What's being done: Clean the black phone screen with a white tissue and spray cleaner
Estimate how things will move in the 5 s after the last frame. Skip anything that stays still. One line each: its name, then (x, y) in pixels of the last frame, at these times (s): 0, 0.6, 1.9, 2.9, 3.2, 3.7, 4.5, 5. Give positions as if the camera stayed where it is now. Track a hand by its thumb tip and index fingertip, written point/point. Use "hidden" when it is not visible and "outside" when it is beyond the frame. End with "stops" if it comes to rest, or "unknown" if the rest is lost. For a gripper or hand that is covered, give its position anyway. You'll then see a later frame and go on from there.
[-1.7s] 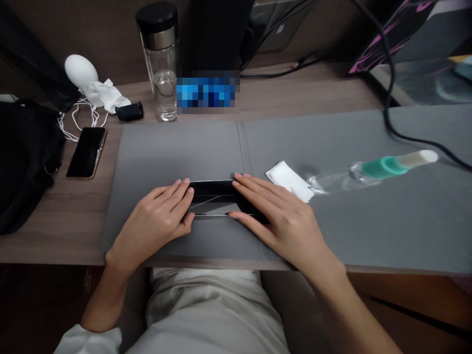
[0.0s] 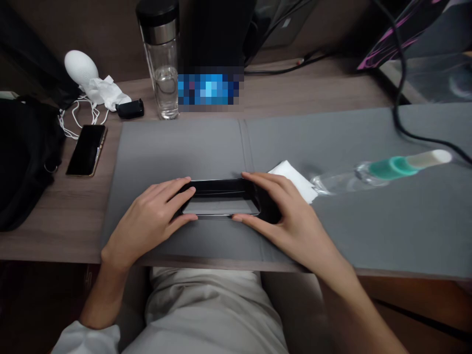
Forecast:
left hand: (194, 216)/(195, 190) (192, 215)/(193, 189) (183, 214)/(181, 193) (188, 214)/(185, 175) (188, 213)/(186, 176) stops

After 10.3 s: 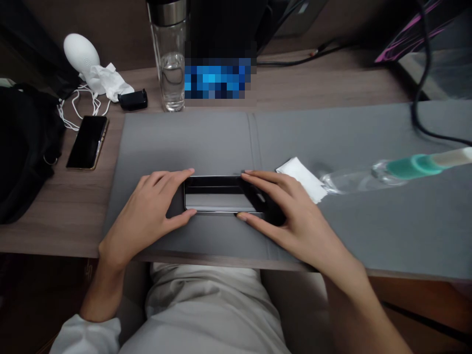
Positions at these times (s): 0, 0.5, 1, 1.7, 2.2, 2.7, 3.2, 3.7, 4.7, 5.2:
left hand: (190, 208)/(195, 173) (190, 209)/(195, 173) (191, 209)/(197, 175) (191, 208)/(196, 174) (192, 208)/(196, 175) (191, 208)/(196, 174) (192, 209)/(196, 175) (192, 208)/(196, 174) (197, 213)/(195, 174) (201, 217)/(194, 177)
right hand: (242, 211)/(241, 175) (242, 212)/(241, 175) (242, 212)/(242, 175) (243, 213)/(242, 173) (244, 213)/(246, 168) (249, 214)/(250, 168) (277, 199)/(257, 167) (275, 204)/(249, 168) (273, 201)/(248, 170) (271, 206)/(249, 173)

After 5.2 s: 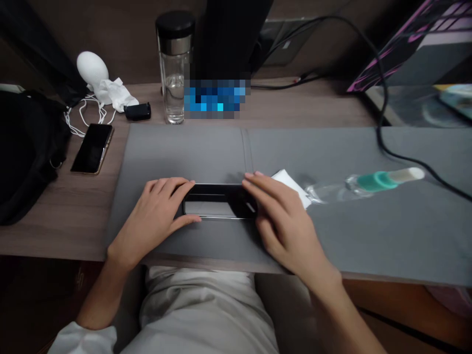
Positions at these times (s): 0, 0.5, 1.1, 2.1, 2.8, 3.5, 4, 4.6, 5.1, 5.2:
folded white tissue: (292, 187) (292, 187) (292, 187) (283, 180) (246, 199) (232, 192) (241, 201) (238, 195) (234, 184) (234, 183)
left hand: (201, 221)/(195, 183) (194, 212)/(193, 185) (197, 215)/(194, 184) stops
right hand: (265, 211)/(245, 180) (208, 217)/(186, 202) (257, 210)/(230, 197) (283, 196)/(281, 182) (260, 214)/(252, 201) (230, 223)/(231, 187) (249, 234)/(238, 199) (239, 231)/(236, 196) (237, 217)/(233, 183) (236, 219)/(233, 185)

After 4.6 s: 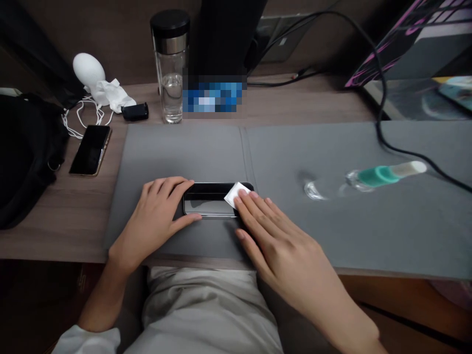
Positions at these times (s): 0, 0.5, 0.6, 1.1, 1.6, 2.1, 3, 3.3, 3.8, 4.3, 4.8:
folded white tissue: (237, 195) (233, 184) (233, 183) (225, 190) (224, 199) (220, 194) (211, 200) (201, 187) (197, 202) (190, 195) (191, 188)
left hand: (199, 215)/(194, 184) (199, 214)/(195, 184) (199, 215)/(194, 184) (199, 216)/(193, 184) (200, 216)/(194, 184) (200, 216)/(194, 184) (201, 216)/(194, 184) (200, 215)/(194, 185) (198, 216)/(195, 185) (193, 212)/(195, 173) (193, 212)/(195, 173)
right hand: (239, 231)/(234, 196) (236, 216)/(231, 183) (235, 219)/(232, 185) (227, 228)/(225, 192) (218, 245)/(221, 203) (211, 240)/(218, 198) (202, 244)/(210, 205) (192, 228)/(198, 190) (189, 252)/(194, 206) (182, 241)/(182, 200) (180, 230)/(180, 196)

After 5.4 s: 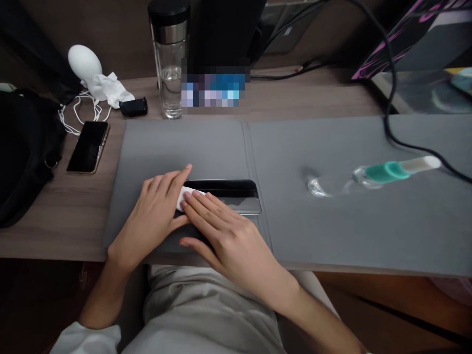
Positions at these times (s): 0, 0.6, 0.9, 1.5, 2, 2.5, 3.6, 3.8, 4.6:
folded white tissue: (186, 198) (191, 183) (188, 194) (190, 202) (189, 185) (190, 185) (193, 180) (189, 192) (191, 183)
right hand: (183, 238)/(179, 203) (180, 224)/(180, 193) (183, 231)/(181, 200) (192, 238)/(189, 208) (183, 221)/(183, 192) (180, 228)/(183, 194) (179, 224)/(181, 190) (180, 236)/(181, 199) (187, 221)/(189, 187)

